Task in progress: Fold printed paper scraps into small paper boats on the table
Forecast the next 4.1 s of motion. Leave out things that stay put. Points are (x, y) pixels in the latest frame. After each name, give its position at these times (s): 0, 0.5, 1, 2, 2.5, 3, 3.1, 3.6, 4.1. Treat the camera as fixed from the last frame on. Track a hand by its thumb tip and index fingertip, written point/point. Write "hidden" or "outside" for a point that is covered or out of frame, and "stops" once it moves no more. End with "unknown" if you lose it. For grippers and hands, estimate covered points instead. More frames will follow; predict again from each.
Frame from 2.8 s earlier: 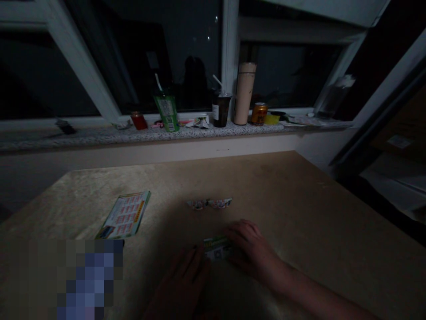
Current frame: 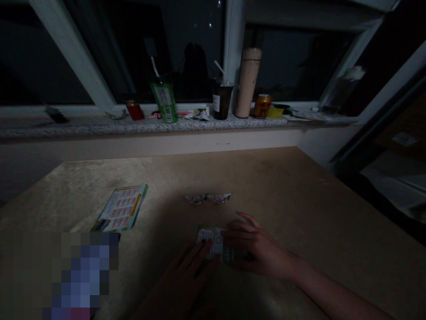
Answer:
left hand: (207, 304)/(221, 261) (208, 305)/(219, 261) (211, 311)/(223, 256) (207, 315)/(216, 252) (212, 314)/(219, 251) (208, 312)/(220, 253) (210, 312)/(219, 253) (209, 313)/(218, 252) (204, 310)/(219, 257)
right hand: (233, 265)/(220, 244) (236, 259)/(222, 240) (235, 260)/(224, 250) (215, 231)/(220, 232) (214, 233)/(219, 230) (218, 236)/(226, 236) (219, 237)/(225, 235) stops

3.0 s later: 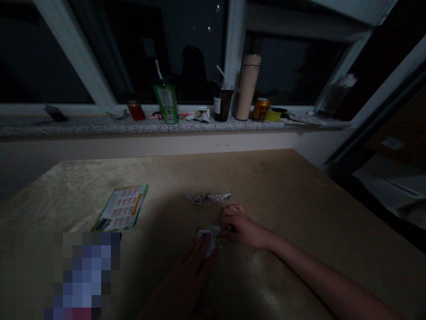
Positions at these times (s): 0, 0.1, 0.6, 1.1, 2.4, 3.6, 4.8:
right hand: (218, 235)/(226, 235) (219, 236)/(225, 234) (219, 235)/(223, 234) (218, 237)/(223, 234) (218, 235)/(222, 234) (231, 268)/(218, 244) (235, 250)/(228, 235)

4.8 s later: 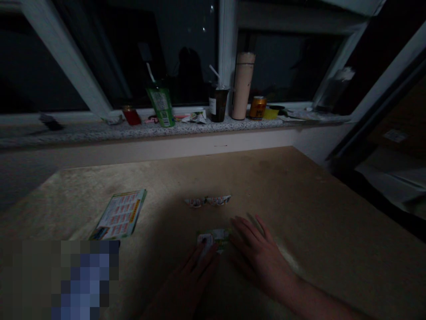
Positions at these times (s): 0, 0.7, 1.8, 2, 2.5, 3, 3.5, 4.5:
green and white printed paper scrap: (213, 241) (213, 242) (213, 251) (213, 254) (216, 251) (216, 247) (219, 251) (217, 248)
left hand: (215, 319)/(222, 259) outside/(222, 259) (203, 265)/(215, 254) (201, 266)/(212, 252) (198, 267)/(208, 248) (193, 260)/(203, 244) (204, 273)/(221, 251) (210, 291)/(223, 250)
right hand: (236, 254)/(228, 239) (235, 260)/(227, 244) (231, 259)/(217, 247) (229, 260)/(220, 255) (235, 248)/(227, 248) (236, 243)/(240, 253) (236, 240)/(243, 250) (232, 255)/(226, 256)

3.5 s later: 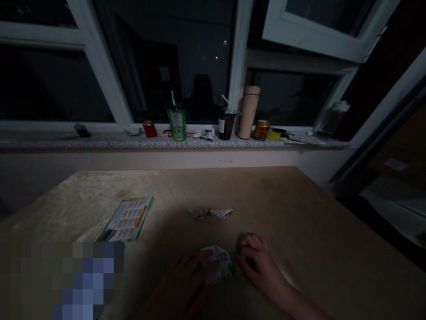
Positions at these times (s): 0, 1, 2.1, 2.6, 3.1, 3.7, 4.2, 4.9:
green and white printed paper scrap: (219, 265) (217, 261) (212, 270) (212, 268) (213, 266) (216, 267) stops
left hand: (203, 287)/(221, 265) (207, 309)/(224, 265) (202, 294)/(212, 253) (200, 273)/(213, 254) (201, 269)/(215, 254) (204, 271)/(216, 253) (203, 270)/(216, 254) (197, 273)/(217, 258)
right hand: (237, 255)/(243, 267) (232, 270)/(226, 270) (226, 299)/(208, 274) (225, 306)/(209, 273) (224, 308)/(210, 271) (225, 305)/(209, 270) (226, 305)/(209, 268) (225, 298)/(213, 263)

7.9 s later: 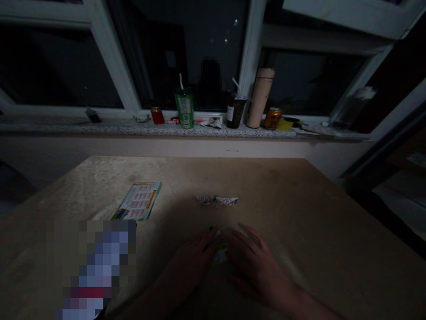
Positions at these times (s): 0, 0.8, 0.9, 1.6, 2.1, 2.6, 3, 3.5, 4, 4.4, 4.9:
green and white printed paper scrap: (220, 247) (218, 246) (216, 246) (216, 246) (223, 245) (228, 239) (232, 239) (227, 232) (224, 228) (218, 228) (222, 234)
left hand: (202, 251)/(221, 237) (207, 251)/(221, 237) (208, 253)/(223, 239) (205, 258)/(223, 239) (207, 266)/(222, 243) (206, 277)/(228, 254) (209, 281)/(231, 259) (208, 279)/(230, 251) (209, 265)/(222, 245) (207, 262)/(219, 239) (208, 284)/(225, 251)
right hand: (233, 273)/(224, 255) (232, 273)/(221, 259) (233, 274)/(221, 258) (228, 271)/(217, 253) (231, 261)/(224, 243) (240, 237)/(233, 227) (241, 233)/(244, 235) (235, 250)/(228, 244) (230, 257)/(216, 242) (224, 266)/(212, 246) (239, 244)/(232, 240)

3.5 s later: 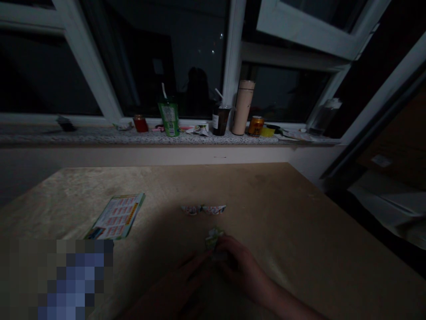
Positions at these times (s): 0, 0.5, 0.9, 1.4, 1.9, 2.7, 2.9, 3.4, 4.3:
green and white printed paper scrap: (215, 244) (212, 241) (206, 240) (210, 247) (210, 249) (206, 247) stops
left hand: (195, 300)/(218, 265) (196, 284)/(210, 259) (195, 280)/(206, 253) (195, 306)/(213, 265) (199, 319)/(214, 265) outside/(217, 265) outside/(216, 264) outside/(216, 268) (198, 311)/(215, 265)
right hand: (223, 263)/(216, 258) (218, 272)/(203, 256) (212, 282)/(199, 262) (227, 256)/(220, 253) (226, 268)/(221, 264) (216, 248)/(221, 245) stops

